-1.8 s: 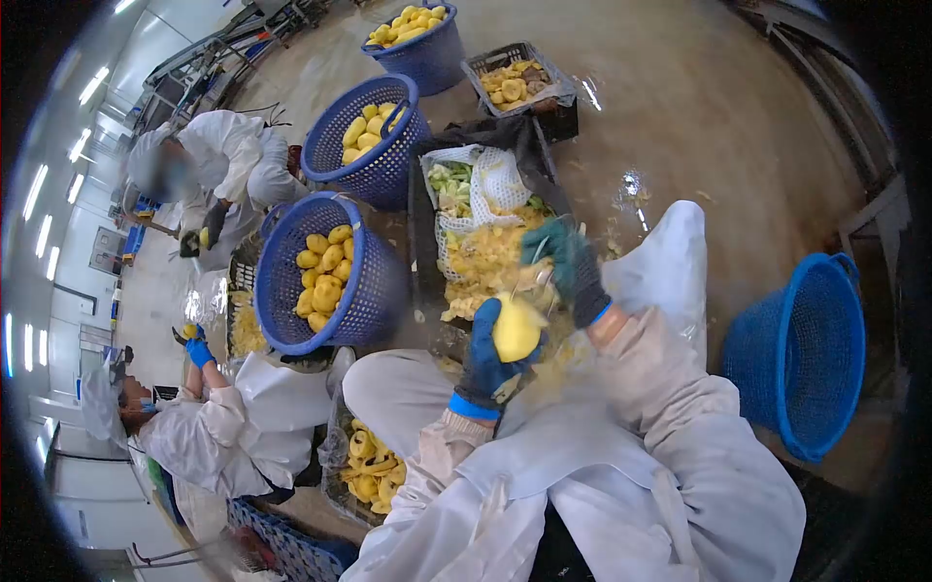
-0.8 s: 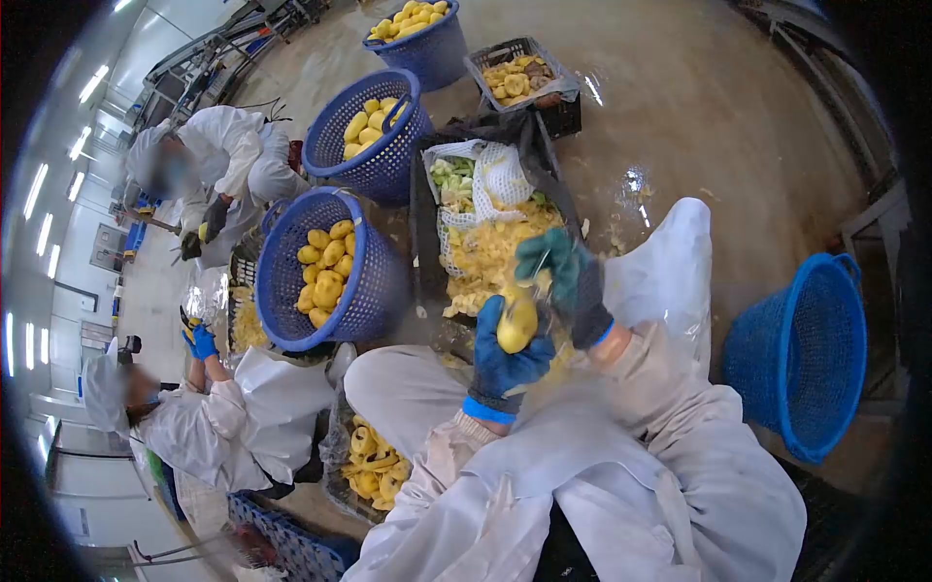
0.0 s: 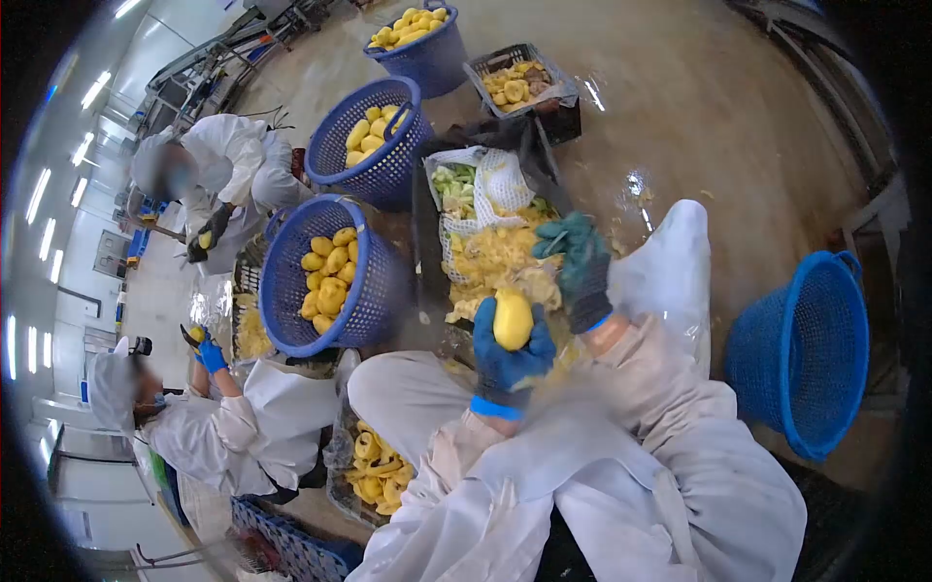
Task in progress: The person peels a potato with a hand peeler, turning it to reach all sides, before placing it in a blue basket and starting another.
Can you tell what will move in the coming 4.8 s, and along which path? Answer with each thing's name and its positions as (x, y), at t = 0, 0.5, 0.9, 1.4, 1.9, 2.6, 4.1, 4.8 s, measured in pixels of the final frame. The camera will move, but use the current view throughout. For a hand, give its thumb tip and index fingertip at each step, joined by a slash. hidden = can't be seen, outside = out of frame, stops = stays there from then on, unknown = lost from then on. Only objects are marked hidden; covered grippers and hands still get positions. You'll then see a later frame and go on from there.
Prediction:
metal hand peeler: (549, 269) (544, 267) (548, 267) (556, 250) (527, 246) (537, 213) (520, 243) (478, 246)
yellow potato: (513, 319) (525, 323) (517, 333) (510, 336) (497, 325) (377, 183) hidden hidden
left hand: (506, 302)/(519, 295) (502, 321)/(526, 294) (535, 348)/(506, 312) (519, 339)/(485, 300) (479, 306)/(525, 305) (368, 191)/(381, 188) (366, 245)/(368, 248) (413, 264)/(439, 245)
right hand: (571, 224)/(551, 224) (548, 221)/(533, 227) (545, 211)/(532, 220) (559, 203)/(545, 205) (523, 215)/(518, 211) (539, 158)/(530, 169) (504, 206)/(504, 219) (474, 208)/(465, 198)

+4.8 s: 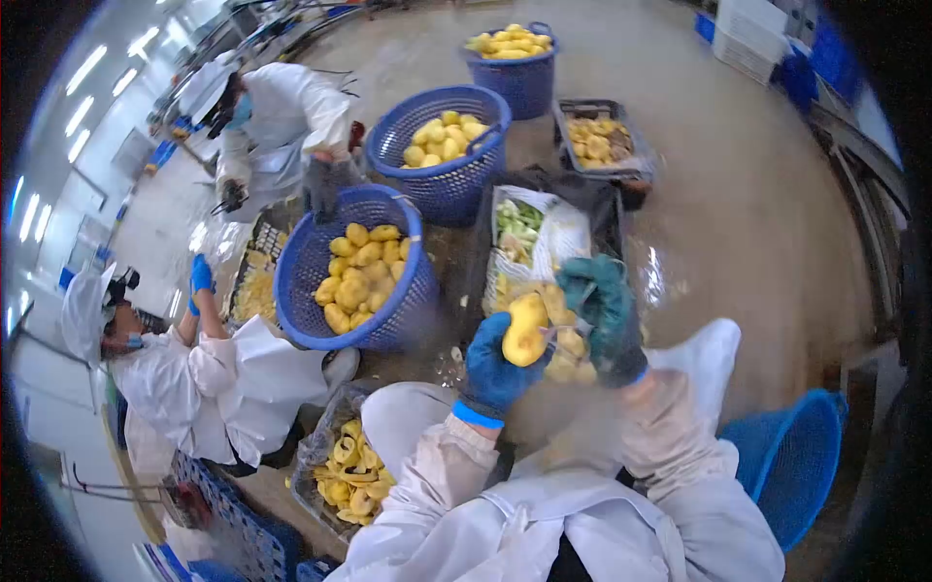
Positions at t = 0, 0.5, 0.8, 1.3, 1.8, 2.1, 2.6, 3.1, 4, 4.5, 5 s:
metal hand peeler: (574, 323) (577, 375) (565, 401) (627, 349) (627, 353) (600, 392) (616, 371) (611, 370) (580, 389) (622, 362) (606, 362)
yellow potato: (526, 329) (559, 402) (556, 411) (555, 410) (549, 408) (568, 413) (568, 423) (569, 418) stops
left hand: (498, 315)/(528, 304) (570, 406)/(565, 377) (566, 403)/(558, 374) (559, 401)/(555, 376) (536, 389)/(552, 373) (550, 409)/(570, 379) (580, 449)/(562, 389) (578, 438)/(561, 385) (583, 432)/(555, 378) (584, 434)/(556, 379) (571, 429)/(549, 383)
right hand: (584, 286)/(575, 271) (579, 346)/(569, 342) (581, 360)/(570, 356) (648, 303)/(637, 299) (649, 308)/(635, 301) (608, 351)/(598, 337) (610, 341)/(607, 334) (607, 344)/(607, 332) (609, 349)/(598, 348) (633, 329)/(621, 328) (610, 335)/(604, 333)

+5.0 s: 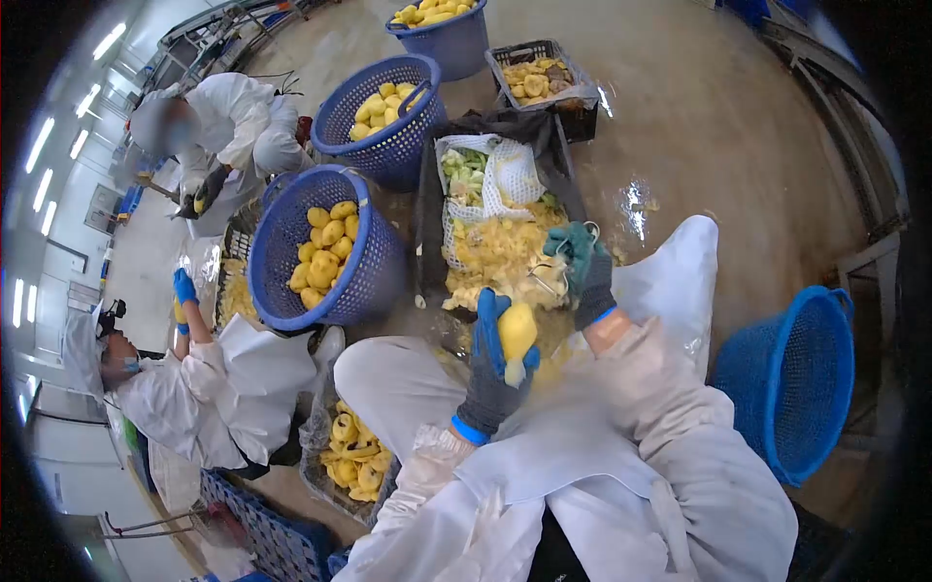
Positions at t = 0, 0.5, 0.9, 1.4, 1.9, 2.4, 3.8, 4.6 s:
metal hand peeler: (558, 272) (565, 274) (531, 295) (529, 299) (527, 299) (562, 276) (538, 297) (533, 309)
left hand: (530, 345)/(489, 297) (534, 346)/(488, 297) (530, 347)/(491, 297) (509, 344)/(512, 304) (507, 340)/(509, 304) (495, 325)/(517, 308) (490, 309)/(515, 295) (542, 348)/(521, 311)
right hand: (554, 243)/(549, 243) (570, 240)/(555, 239) (551, 249)/(537, 257) (556, 239)/(536, 251) (565, 246)/(547, 242) (571, 236)/(550, 240) (567, 250)/(547, 254) (533, 277)/(523, 266)

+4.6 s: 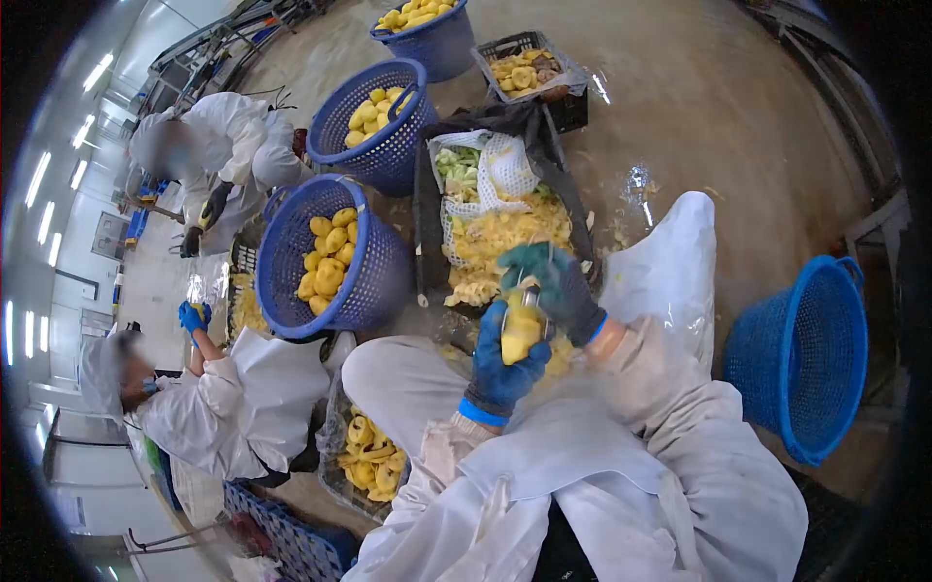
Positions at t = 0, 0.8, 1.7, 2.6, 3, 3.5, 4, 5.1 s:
metal hand peeler: (527, 301) (530, 290) (555, 277) (542, 281) (562, 269) (526, 295) (528, 294) (534, 285)
yellow potato: (520, 329) (522, 330) (520, 326) (517, 309) (477, 293) (510, 307) (514, 308) (519, 334)
left hand: (540, 340)/(515, 304) (535, 340)/(515, 304) (498, 312)/(524, 301) (504, 301)/(512, 286) (490, 293)/(466, 271) (482, 296)/(487, 284) (512, 303)/(501, 285) (535, 334)/(521, 295)
right hand: (523, 270)/(514, 260) (530, 269)/(524, 255) (561, 239)/(551, 233) (552, 235)/(535, 243) (577, 220)/(560, 228) (549, 239)/(537, 239) (551, 234)/(534, 245) (532, 247)/(524, 246)

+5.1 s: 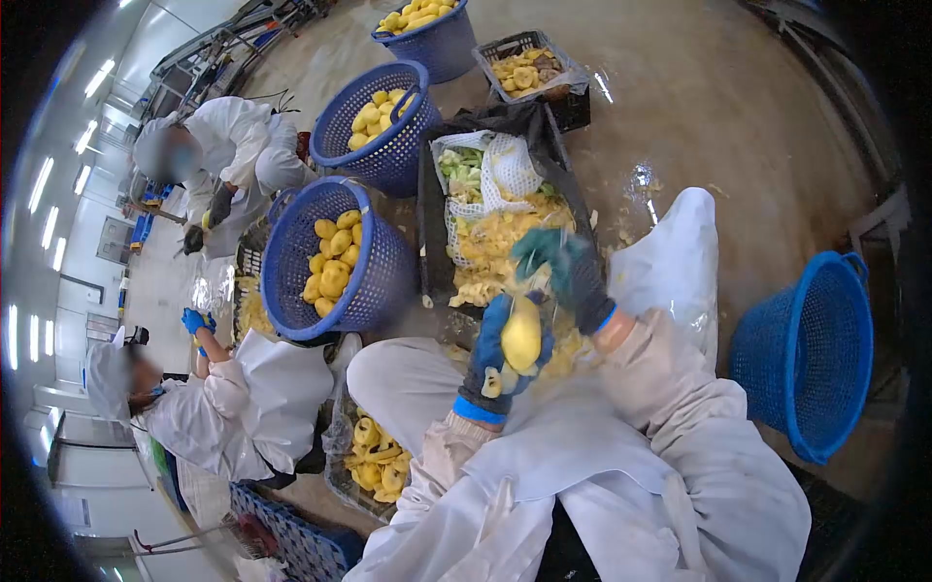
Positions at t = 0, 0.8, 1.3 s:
metal hand peeler: (536, 285) (540, 283) (526, 312)
left hand: (537, 335)/(523, 296) (495, 312)/(519, 299) (486, 297)/(524, 288)
right hand: (534, 248)/(526, 246) (531, 251)/(515, 257) (529, 267)/(515, 267)

